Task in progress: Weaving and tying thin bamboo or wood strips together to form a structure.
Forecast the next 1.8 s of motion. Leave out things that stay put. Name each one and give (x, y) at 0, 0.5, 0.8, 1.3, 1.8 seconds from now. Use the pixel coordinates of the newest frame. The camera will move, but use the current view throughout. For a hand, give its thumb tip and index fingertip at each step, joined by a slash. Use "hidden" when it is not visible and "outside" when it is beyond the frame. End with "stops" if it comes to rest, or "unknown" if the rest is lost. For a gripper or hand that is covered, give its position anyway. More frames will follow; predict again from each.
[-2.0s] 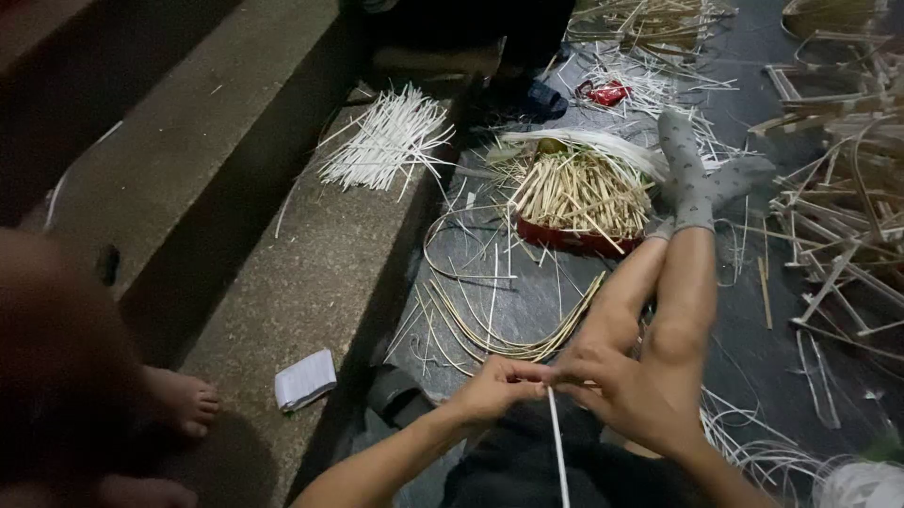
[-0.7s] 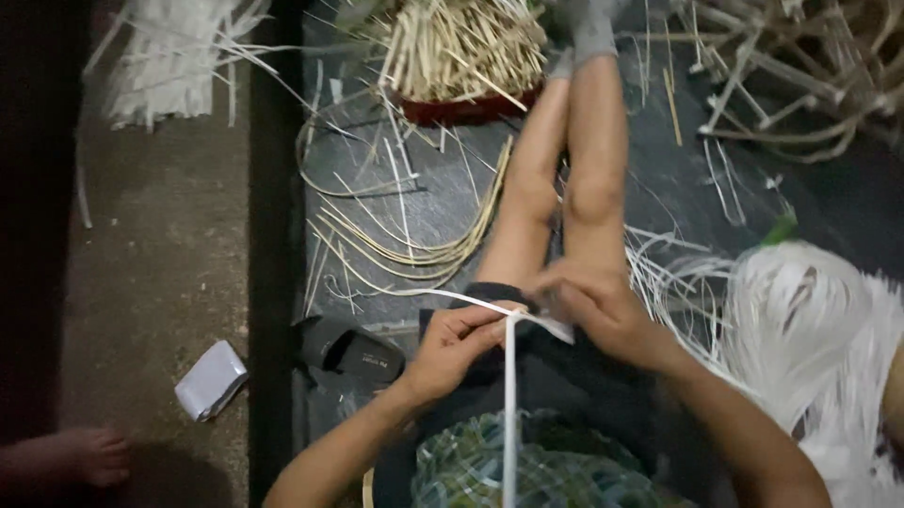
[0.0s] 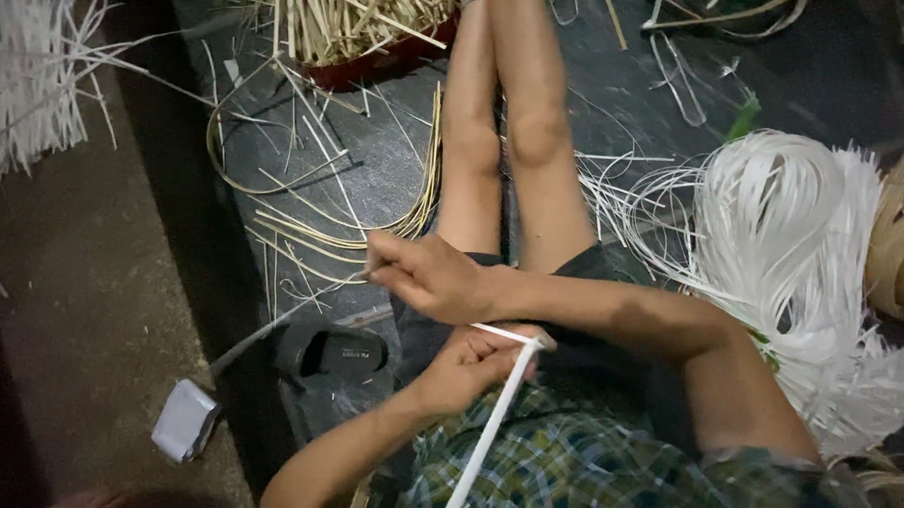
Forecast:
U-shaped bamboo frame with white crossbars: (487, 430) (441, 327) (300, 154) (368, 149) (490, 146)
green-handled scissors: hidden hidden (706, 275) (668, 300) (655, 309)
left hand: (525, 359)/(547, 349) (366, 225)/(375, 200) (296, 177)/(313, 179) (405, 158)/(406, 128) (503, 211)/(505, 189)
right hand: (377, 279)/(379, 270) (519, 82)/(493, 78) (558, 255)/(548, 258) (639, 288)/(648, 283) (651, 318)/(665, 297)

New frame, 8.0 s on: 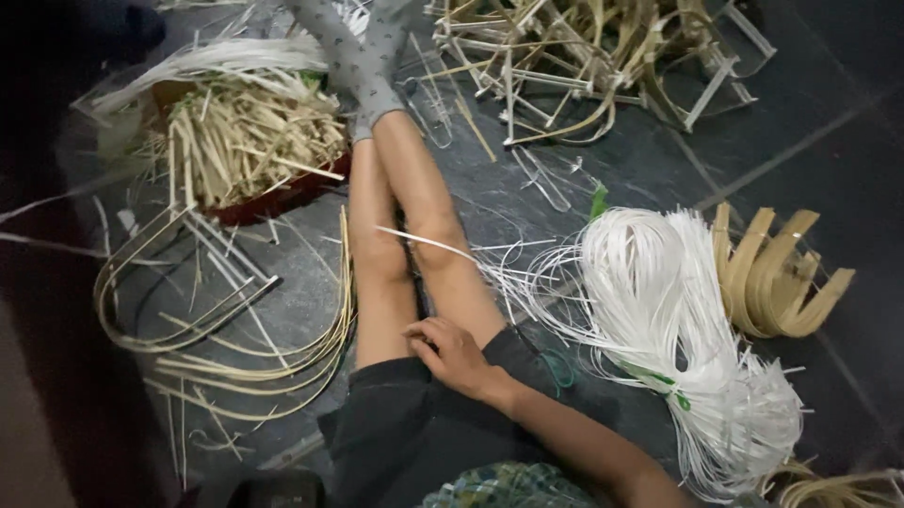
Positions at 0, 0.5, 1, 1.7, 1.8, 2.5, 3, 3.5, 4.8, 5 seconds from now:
long curved bamboo strip: hidden hidden hidden (311, 362) (316, 364) (284, 386) (302, 365) (356, 441) (170, 357) (166, 362)
short flat bamboo stick: (299, 167) (299, 167) (299, 167) (299, 167) (299, 167) (299, 167) (299, 167) (299, 167) (272, 140) (272, 127)
right hand: (413, 344)/(408, 334) (413, 339)/(406, 328) (409, 345)/(402, 336) (420, 332)/(413, 323) (421, 331)/(414, 323) (382, 286)/(365, 281) (376, 238)/(368, 247) (427, 257)/(424, 259) (304, 161)/(318, 156) (311, 141)/(315, 132)

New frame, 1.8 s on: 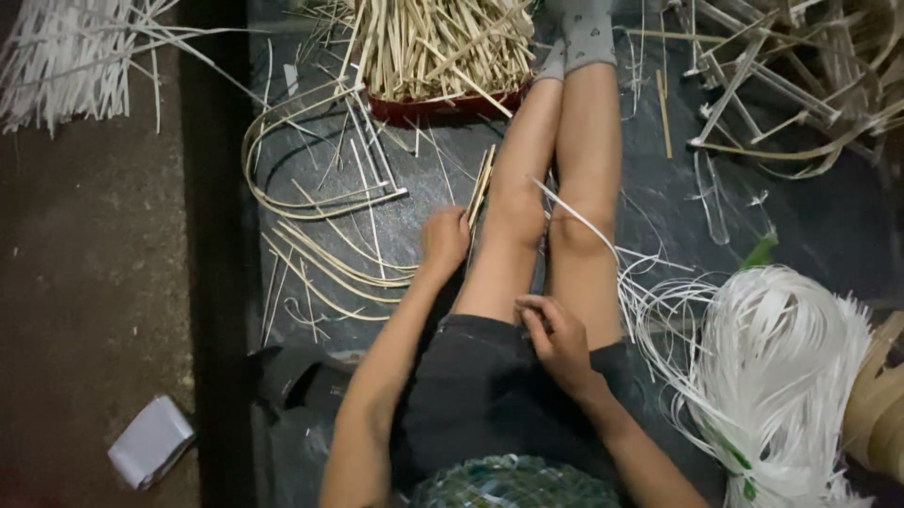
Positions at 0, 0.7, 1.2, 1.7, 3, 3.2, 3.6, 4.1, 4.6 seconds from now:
long curved bamboo strip: (403, 282) (404, 315) (416, 297) (441, 393) (310, 234) (306, 237) (299, 240) (290, 273) (349, 307)
short flat bamboo stick: (468, 78) (468, 78) (468, 78) (468, 78) (460, 45) (467, 30) (418, 81) (419, 211) (436, 243)
left hand: (466, 215)/(464, 214) (435, 290)/(446, 266) (365, 328)/(366, 290) (323, 296)/(322, 277) (443, 235)/(442, 219) (435, 237)/(436, 220) (423, 246)/(423, 222) (424, 272)/(426, 247) (467, 303)/(469, 277)
right hand: (527, 312)/(522, 301) (518, 255)/(501, 241) (536, 205)/(521, 209) (573, 246)/(569, 246) (480, 80)/(495, 81) (498, 62)/(505, 54) (459, 84)/(462, 77) (483, 194)/(475, 193) (492, 278)/(483, 276)

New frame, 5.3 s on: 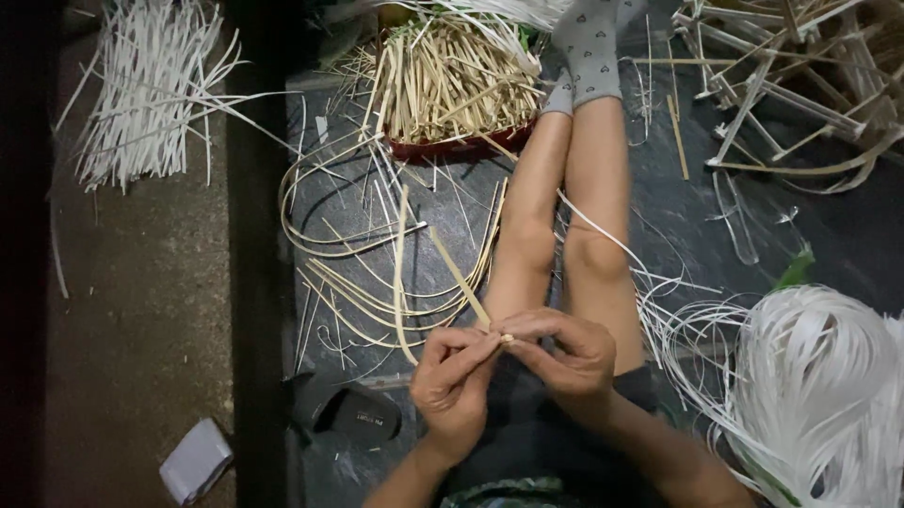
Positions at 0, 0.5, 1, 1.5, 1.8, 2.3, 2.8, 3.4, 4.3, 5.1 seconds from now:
long curved bamboo strip: (401, 332) (412, 284) (419, 267) (463, 295) (472, 294) (495, 284) (367, 316) (362, 339) (393, 354) (392, 353)
short flat bamboo stick: (459, 277) (492, 263) hidden hidden hidden hidden hidden hidden hidden hidden
white tying strip: hidden hidden (703, 328) (679, 248) (557, 319) (550, 368) (603, 363) (565, 353) (519, 337) (516, 331)
left hand: (497, 351)/(494, 336) (494, 377)/(489, 362) (500, 344)/(499, 332) (507, 353)/(508, 337) (482, 365)/(489, 345) (526, 363)/(539, 347) (475, 323)/(482, 304) (520, 387)/(537, 364) (497, 352)/(500, 329) (484, 341)/(491, 319)
right hand: (512, 342)/(510, 333) (530, 375)/(536, 360) (715, 326)/(720, 331) (647, 248)/(655, 239) (536, 333)/(535, 271) (585, 386)/(584, 336) (752, 394)/(756, 383) (564, 305)/(546, 291) (535, 339)/(520, 343) (527, 335)/(524, 333)

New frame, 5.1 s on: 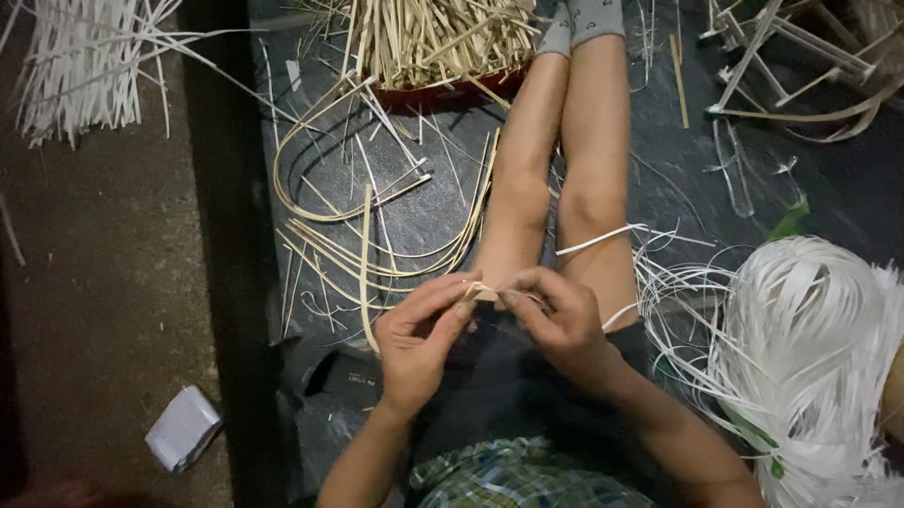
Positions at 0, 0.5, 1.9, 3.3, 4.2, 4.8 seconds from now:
long curved bamboo strip: (367, 322) (362, 325) (305, 325) (330, 308) (325, 285) (306, 276)
white tying strip: (497, 294) (498, 300) (500, 316) (516, 327) (521, 324) (529, 330)
left hand: (465, 305)/(471, 283) (475, 320)/(480, 297) (480, 318)/(485, 299) (498, 319)/(507, 302) (509, 355)/(511, 339) (527, 343)/(520, 327)
right hand: (509, 296)/(506, 294) (516, 301)/(510, 303) (516, 331)/(516, 318) (503, 364)/(525, 371) (531, 297)/(530, 323) (527, 346)/(517, 345)

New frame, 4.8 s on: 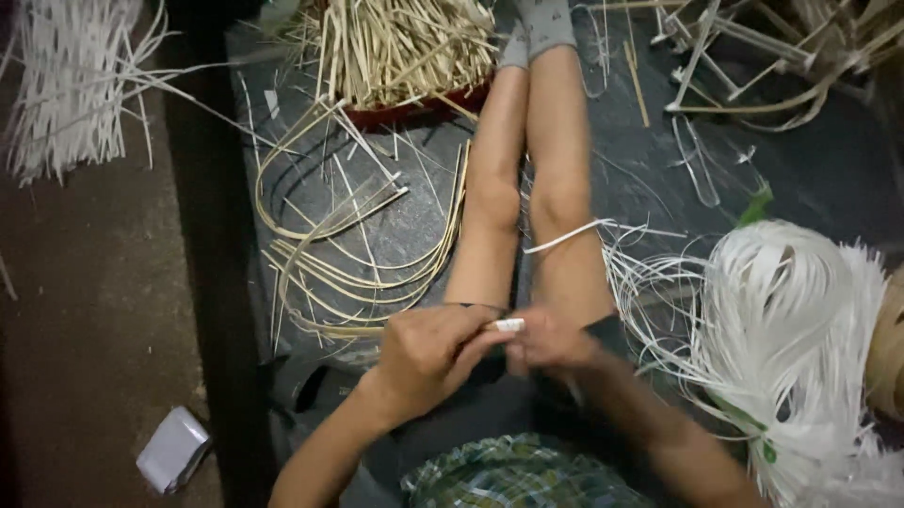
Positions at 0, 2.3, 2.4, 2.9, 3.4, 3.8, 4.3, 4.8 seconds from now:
long curved bamboo strip: (285, 289) (528, 99) (545, 115) (574, 122) (552, 130) (533, 130) (540, 124) hidden
short flat bamboo stick: hidden (428, 41) (482, 83) (582, 146) (629, 180) (519, 227) hidden hidden
white tying strip: (511, 326) (614, 220) (557, 210) (505, 236) (506, 261) (538, 184) (548, 224) (510, 236)
left hand: (504, 335)/(495, 320) (365, 154)/(371, 145) (419, 178)/(423, 165) (483, 248)/(491, 238) (502, 272)/(508, 255) (444, 262)/(455, 248) (437, 246)/(446, 229) unknown
right hand: (515, 344)/(507, 344) outside outside (520, 249)/(517, 222) (514, 256)/(517, 241) (629, 156)/(640, 145) (511, 291)/(509, 277) (507, 235)/(524, 223)

